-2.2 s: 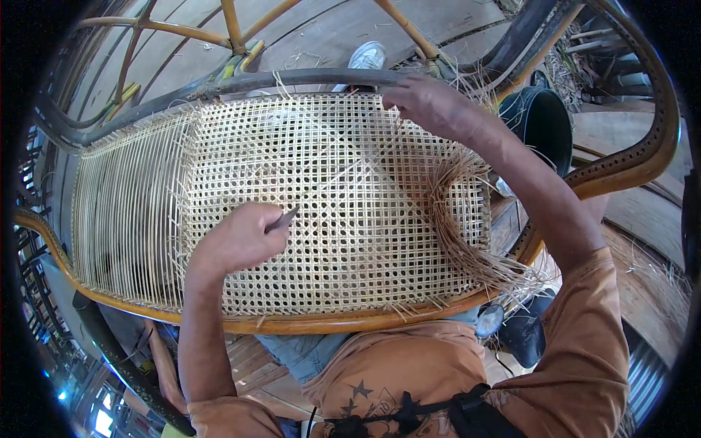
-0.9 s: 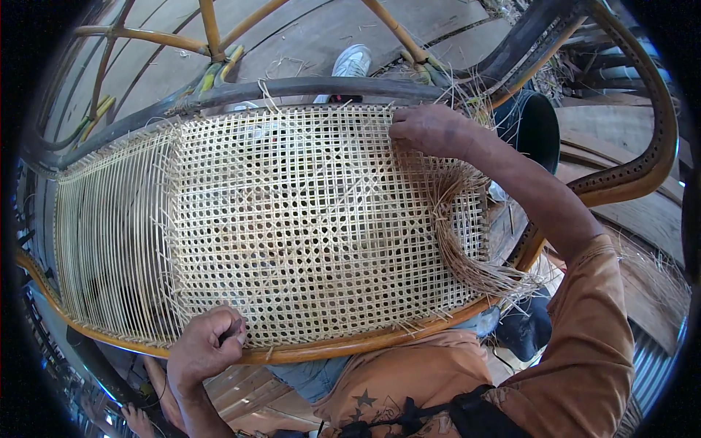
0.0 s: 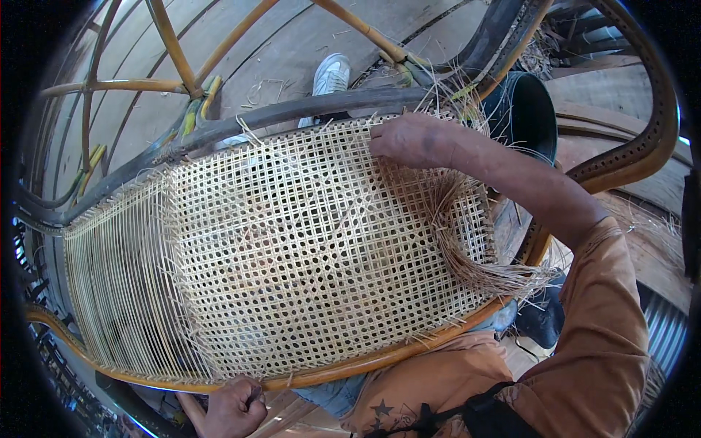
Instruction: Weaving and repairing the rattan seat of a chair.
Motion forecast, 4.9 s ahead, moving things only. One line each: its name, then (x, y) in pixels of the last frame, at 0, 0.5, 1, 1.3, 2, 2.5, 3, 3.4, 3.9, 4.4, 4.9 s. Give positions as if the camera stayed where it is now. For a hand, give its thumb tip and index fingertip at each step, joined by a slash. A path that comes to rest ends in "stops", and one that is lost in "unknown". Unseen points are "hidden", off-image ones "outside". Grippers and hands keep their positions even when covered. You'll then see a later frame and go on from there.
small knife with dark wrapped handle: (252, 396) (253, 385) (321, 413) (354, 403) (343, 389) (337, 384) (314, 345) hidden hidden hidden hidden
single thin rattan strand: (301, 301) (281, 321) (320, 396) hidden hidden hidden hidden hidden hidden hidden hidden
left hand: (256, 399)/(249, 399) (264, 391)/(259, 392) (325, 418)/(320, 412) (359, 405)/(351, 402) (350, 384)/(357, 376) (332, 371)/(339, 364) (278, 333)/(283, 317) (247, 316)/(254, 285) (235, 326)/(240, 290) (227, 336)/(230, 298) (262, 344)/(267, 323)
right hand: (390, 155)/(381, 151) (416, 139)/(410, 135) (349, 385)/(339, 381) (369, 390)/(353, 387) (351, 333)/(351, 322) (354, 331)/(356, 322) (355, 328)/(355, 320) (354, 332)/(356, 324) (352, 327)/(356, 319) (348, 325)/(352, 315) (343, 329)/(345, 316)

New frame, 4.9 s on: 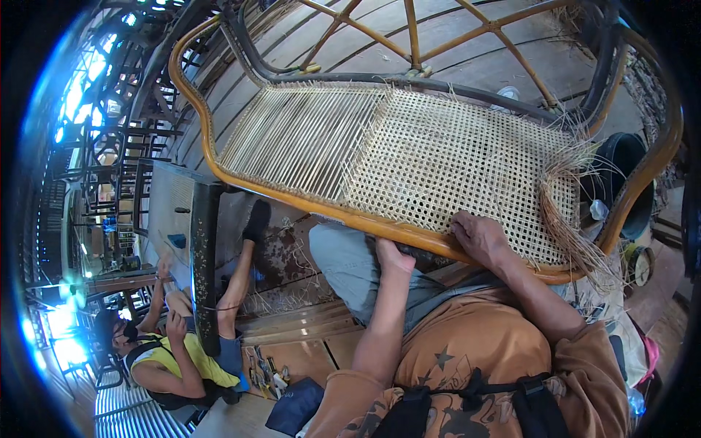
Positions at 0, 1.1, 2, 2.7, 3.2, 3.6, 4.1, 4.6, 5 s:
small knife with dark wrapped handle: hidden hidden (450, 173) (486, 154) (481, 162) (485, 149) (445, 134) (462, 141) (436, 133)
single thin rattan strand: hidden hidden (522, 35) (505, 149) (492, 137) (499, 154) (505, 151) (474, 143) (497, 153)
left hand: (380, 222)/(393, 214) (422, 339)/(443, 328) (457, 170)/(459, 185) (477, 151)/(467, 156) (501, 146)/(501, 151) (472, 148)/(468, 154) (479, 152)/(473, 154) (462, 137)/(442, 139) (476, 148)/(467, 150)
right hand: (453, 227)/(458, 224) (453, 229)/(457, 229) (536, 53)/(531, 56) (513, 138)/(516, 142) (507, 132)/(506, 136) (511, 152)/(514, 156) (515, 156)/(513, 157) (493, 136)/(493, 143) (508, 157)/(509, 157)

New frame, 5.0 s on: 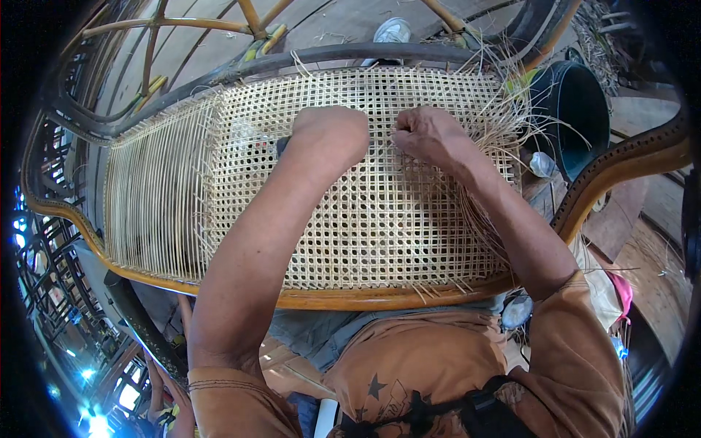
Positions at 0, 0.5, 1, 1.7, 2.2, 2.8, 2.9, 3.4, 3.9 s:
small knife with dark wrapped handle: (284, 145) (291, 156) (223, 201) (283, 154) (252, 177) (348, 152) (307, 173) (258, 183) (280, 161)
single thin rattan strand: (383, 137) (378, 144) (336, 162) (379, 145) (359, 146) (363, 144) (346, 163) (367, 155) (379, 154)
left hand: (347, 144)/(338, 146) (368, 146)/(347, 146) (312, 169)/(285, 176) (351, 155)/(343, 150) (337, 152)/(317, 149) (336, 175)/(329, 183) (313, 187)/(303, 195) (331, 165)/(319, 165) (340, 161)/(337, 162)
right hand: (401, 137)/(403, 132) (397, 141)/(392, 131) (366, 143)/(359, 132) (393, 145)/(399, 144) (382, 136)/(380, 135) (378, 145)/(375, 137) (371, 138)/(373, 131) (390, 154)/(398, 157) (398, 154)/(405, 152)

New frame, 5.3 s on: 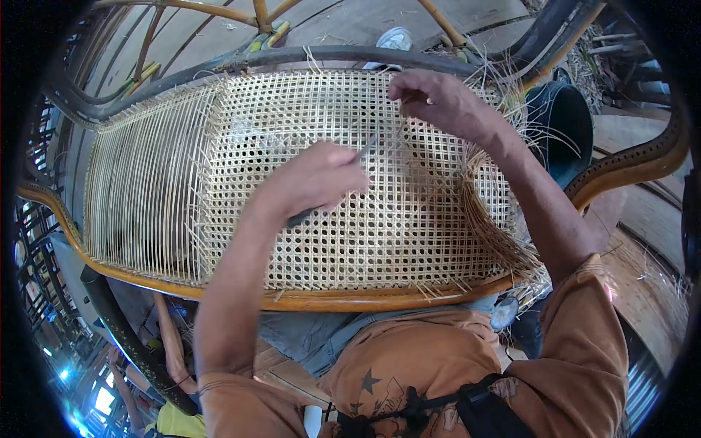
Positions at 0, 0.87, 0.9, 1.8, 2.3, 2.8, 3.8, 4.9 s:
small knife with dark wrapped handle: (334, 182) hidden hidden (340, 157) (271, 171) (199, 208) (234, 199) (297, 202)
single thin rattan strand: (399, 126) (327, 204) (327, 203) (372, 159) (369, 159) (322, 184) (337, 174) (332, 188)
left hand: (344, 186)/(335, 195) (240, 315)/(232, 317) (239, 314)/(231, 316) (338, 162)/(331, 166) (333, 170)/(326, 168) (306, 181)/(284, 187) (323, 178)/(300, 179) (294, 212)/(282, 224)
right hand: (398, 110)/(390, 98) (406, 124)/(403, 120) (406, 123)/(404, 120) (390, 156)/(390, 161) (388, 159)/(388, 165) (341, 165)/(351, 166) (361, 175)/(356, 161) (351, 169)/(341, 148)

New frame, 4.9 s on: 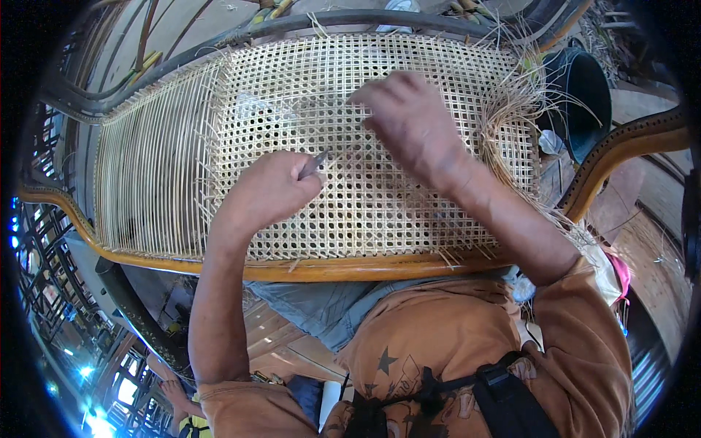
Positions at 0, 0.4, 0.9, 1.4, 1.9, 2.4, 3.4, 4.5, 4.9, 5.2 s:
small knife with dark wrapped handle: (309, 168) (243, 184) (255, 174) (227, 190) (236, 189) (257, 194) (300, 171) (268, 266) (256, 282) (251, 283)
single thin rattan strand: (345, 151) (358, 146) (358, 146) (343, 151) (349, 155) (352, 154) (354, 145) (325, 188) (315, 193) (304, 205)
left hand: (305, 178)/(294, 192) (332, 149)/(311, 156) (334, 154)/(327, 157) (316, 160)/(294, 165) (311, 162)/(300, 171) (329, 162)/(322, 168) (299, 177)/(290, 191) (256, 274)/(255, 270) (256, 293)/(254, 287) (256, 289)/(253, 283)
right hand: (365, 130)/(353, 108) (376, 146)/(385, 145) (376, 145)/(380, 141) (375, 137)/(363, 133) (362, 152)/(379, 159) (360, 149)/(375, 154) (403, 118)/(406, 100) (389, 122)/(385, 116) (394, 109)/(383, 107) (382, 135)/(372, 131)

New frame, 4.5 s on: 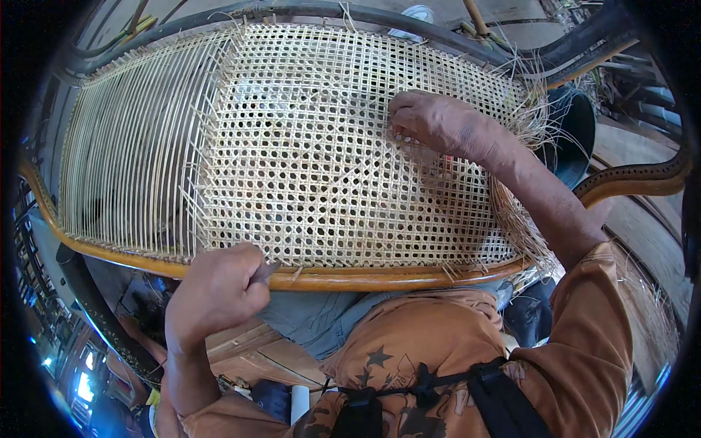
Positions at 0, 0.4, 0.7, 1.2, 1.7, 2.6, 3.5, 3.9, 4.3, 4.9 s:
small knife with dark wrapped handle: (263, 273) (247, 290) (241, 291) (232, 280) (230, 319) (227, 197) (237, 180) (237, 192) (239, 189) (201, 224)
single thin rattan strand: (334, 192) (324, 196) (310, 207) (301, 208) (270, 251) (349, 169) (348, 163) (343, 161) (346, 162) (329, 176)
left hand: (250, 282)/(248, 277) (247, 303)/(245, 296) (247, 298)/(243, 291) (249, 285)/(247, 292) (276, 299)/(263, 287) (316, 173)/(300, 176) (325, 168)/(310, 170) (324, 171)/(315, 171) (330, 172)/(314, 169) (306, 183)/(278, 188)
right hand: (402, 131)/(398, 124) (410, 119)/(400, 115) (394, 143)/(386, 138) (379, 150)/(369, 144) (294, 229)/(278, 215) (370, 162)/(376, 166) (373, 168)/(369, 169) (358, 164)/(366, 168) (358, 163)/(366, 166) (348, 174)/(354, 175)

